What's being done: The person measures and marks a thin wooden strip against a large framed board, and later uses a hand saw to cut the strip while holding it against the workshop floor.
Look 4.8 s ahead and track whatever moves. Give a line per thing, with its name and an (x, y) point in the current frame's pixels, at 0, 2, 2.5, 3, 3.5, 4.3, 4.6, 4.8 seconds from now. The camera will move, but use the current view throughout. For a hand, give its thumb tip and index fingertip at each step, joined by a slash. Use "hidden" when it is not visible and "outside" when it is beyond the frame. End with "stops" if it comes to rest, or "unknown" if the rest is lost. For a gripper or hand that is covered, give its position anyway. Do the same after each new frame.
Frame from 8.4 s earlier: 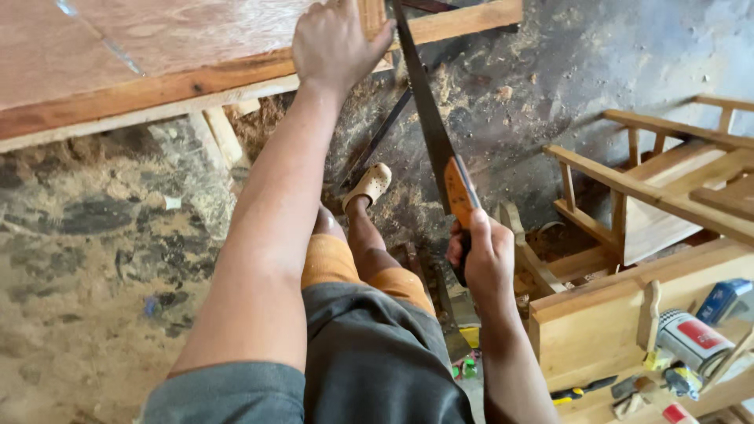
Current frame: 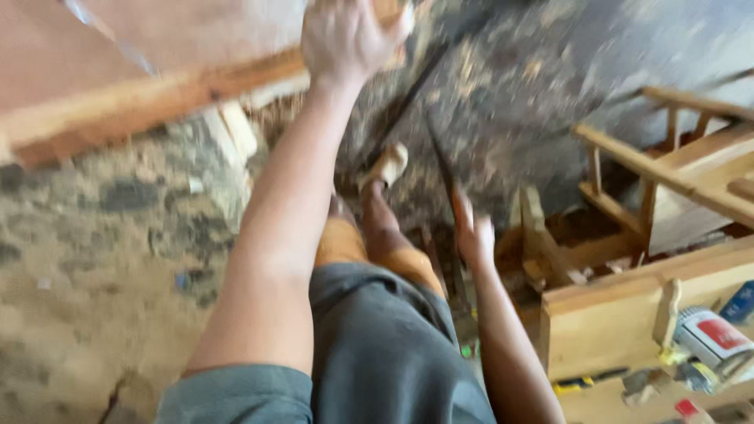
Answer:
hand saw: (451, 183) (115, 20) stops
thin reddish-brown wooden strip: (212, 90) (205, 104) (187, 44) (185, 82) stops
thin wooden strip with a dark face: hidden hidden (24, 68) (24, 68) outside (498, 48) (508, 78) (508, 157)
thin wooden strip with a dark face: (403, 106) (403, 106) (403, 106) (403, 106) (466, 75) (595, 49) (529, 119) (474, 159)
left hand: (409, 1)/outside (129, 163)/(95, 142) (146, 117)/(100, 98) (392, 127)/(385, 104) outside (403, 134)/(402, 121) (411, 164)/(417, 151) (396, 213)/(391, 188)
right hand: (470, 207)/(471, 206) outside (205, 268)/(197, 259) (423, 121)/(425, 120) (412, 101)/(417, 117) (506, 85)/(493, 88) (555, 37)/(529, 54) (527, 19)/(500, 40)

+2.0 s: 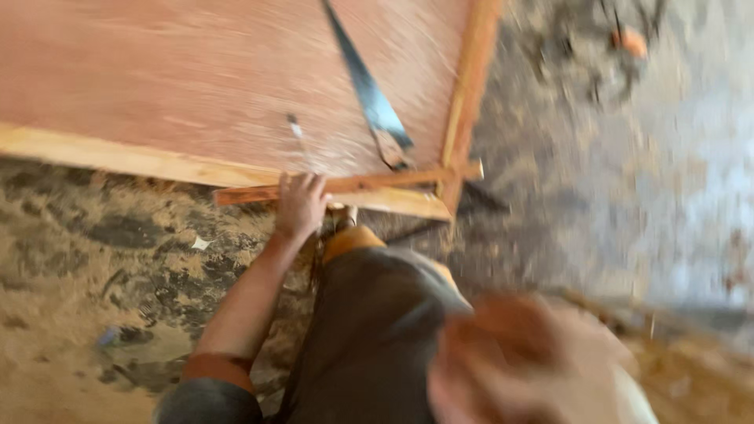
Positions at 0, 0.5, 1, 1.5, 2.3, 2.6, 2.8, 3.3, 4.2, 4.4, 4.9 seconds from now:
thin reddish-brown wooden strip: (350, 184) (362, 149) (346, 167) stops
thin wooden strip with a dark face: hidden (561, 155) (561, 155) (503, 182) (539, 220) (574, 229) (587, 263) (471, 181) (300, 152) stops
thin wooden strip with a dark face: (448, 212) (448, 212) (448, 212) (459, 240) (532, 248) (536, 250) (517, 247) (498, 249) (457, 217) (465, 207) (473, 192)
left hand: (332, 196)/(325, 176) (365, 176)/(356, 156) (450, 245)/(450, 229) (460, 175)/(473, 163) (452, 253)/(450, 245) (473, 269)/(471, 263) (474, 294)/(465, 278) (394, 255)/(380, 239) (411, 211)/(429, 213) (417, 200)/(431, 206) (462, 203)/(470, 196)
right hand: (463, 346)/(480, 341) (572, 230)/(570, 227) (451, 252)/(450, 253) (440, 238)/(437, 250) (515, 246)/(506, 245) (551, 228)/(535, 232) (546, 213)/(529, 218) (545, 220)/(526, 216) (491, 204)/(484, 194) (488, 190)/(480, 184) (472, 179)/(462, 177)

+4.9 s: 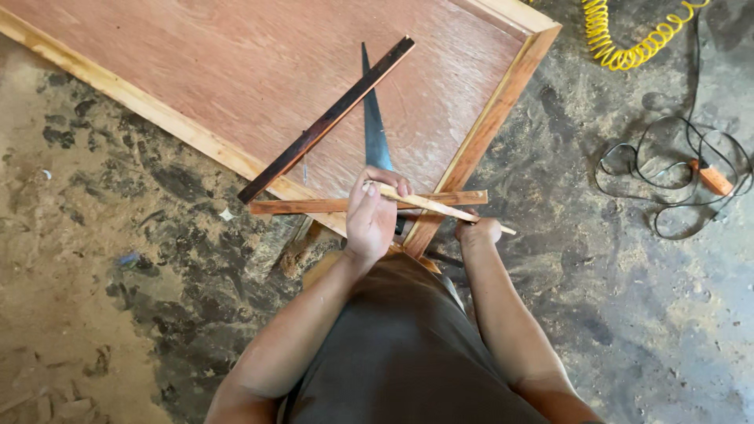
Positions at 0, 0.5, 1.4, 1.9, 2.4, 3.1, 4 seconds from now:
thin reddish-brown wooden strip: (353, 205) (353, 205) (245, 57) (289, 79) (279, 73) stops
thin wooden strip with a dark face: (438, 208) (453, 223) (318, 137) (357, 165) (339, 104) (136, 5) (175, 27)
left hand: (374, 187)/(392, 188) (380, 192)/(393, 190) (237, 109)/(234, 93) (279, 95)/(280, 85) (294, 121)/(284, 97) (207, 107)/(208, 93) (234, 100)/(234, 95)
right hand: (491, 222)/(484, 217) (516, 236)/(508, 233) (399, 139)/(407, 128) (428, 171)/(444, 160) (401, 115)/(410, 103) (380, 182)/(383, 189) (371, 220)/(386, 220)

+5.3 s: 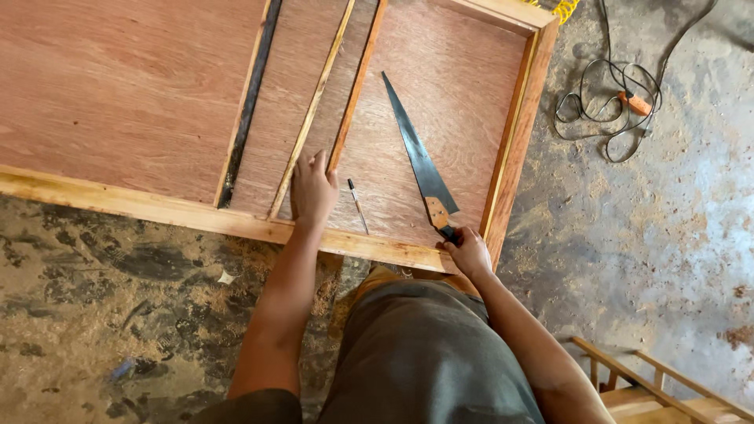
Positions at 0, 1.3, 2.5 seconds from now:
thin reddish-brown wooden strip: (313, 106) (283, 83) (143, 140)
thin wooden strip with a dark face: (357, 88) (293, 90) (182, 134)
thin wooden strip with a dark face: (250, 100) (250, 100) (76, 116)
left hand: (334, 174)/(320, 152) (237, 167)/(227, 162) (242, 212)/(238, 214)
right hand: (443, 244)/(455, 235) (442, 243)/(454, 238) (443, 250)/(452, 250)

